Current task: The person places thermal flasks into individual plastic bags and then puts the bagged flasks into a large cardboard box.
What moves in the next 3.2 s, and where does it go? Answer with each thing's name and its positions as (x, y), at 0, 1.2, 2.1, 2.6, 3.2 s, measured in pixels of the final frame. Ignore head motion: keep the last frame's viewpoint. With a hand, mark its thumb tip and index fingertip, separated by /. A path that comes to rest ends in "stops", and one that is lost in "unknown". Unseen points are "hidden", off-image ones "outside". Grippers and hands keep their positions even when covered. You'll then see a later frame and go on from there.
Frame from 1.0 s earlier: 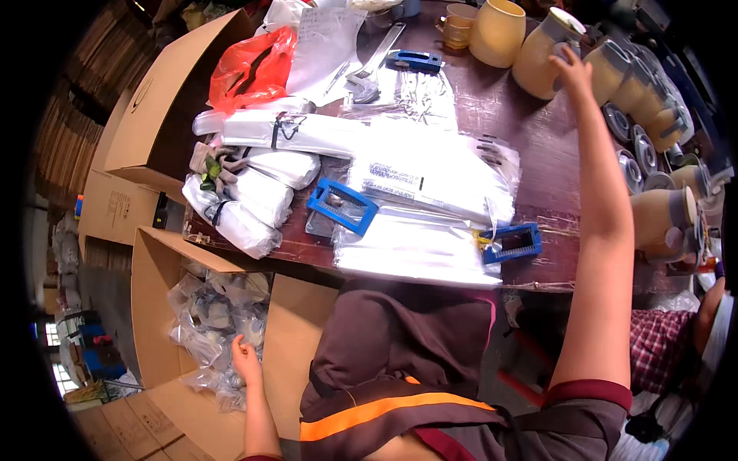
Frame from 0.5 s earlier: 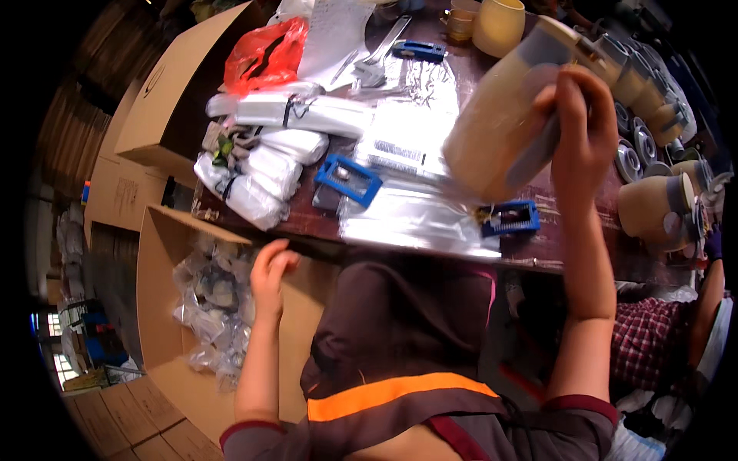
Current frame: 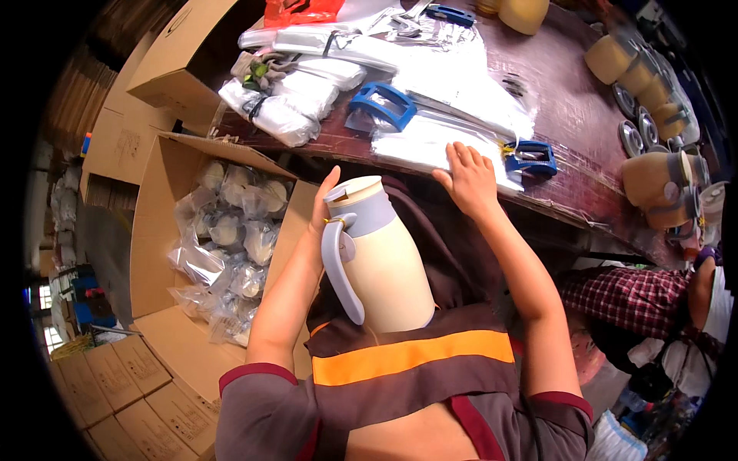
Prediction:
cream thermal flask with grey handle: (381, 256) (384, 263) (404, 260) (343, 261) (199, 293)
clear plastic bag: (441, 150) (445, 169) (398, 222) (338, 247) (190, 288)
left hand: (335, 169)/(376, 182) (390, 176)/(400, 166) (343, 260)/(346, 250) (268, 235)/(276, 245) (196, 286)/(202, 288)
right hand: (439, 168)/(453, 147) (452, 138)/(450, 149) (405, 331)/(415, 326) (415, 331)/(423, 342) (423, 301)/(426, 307)

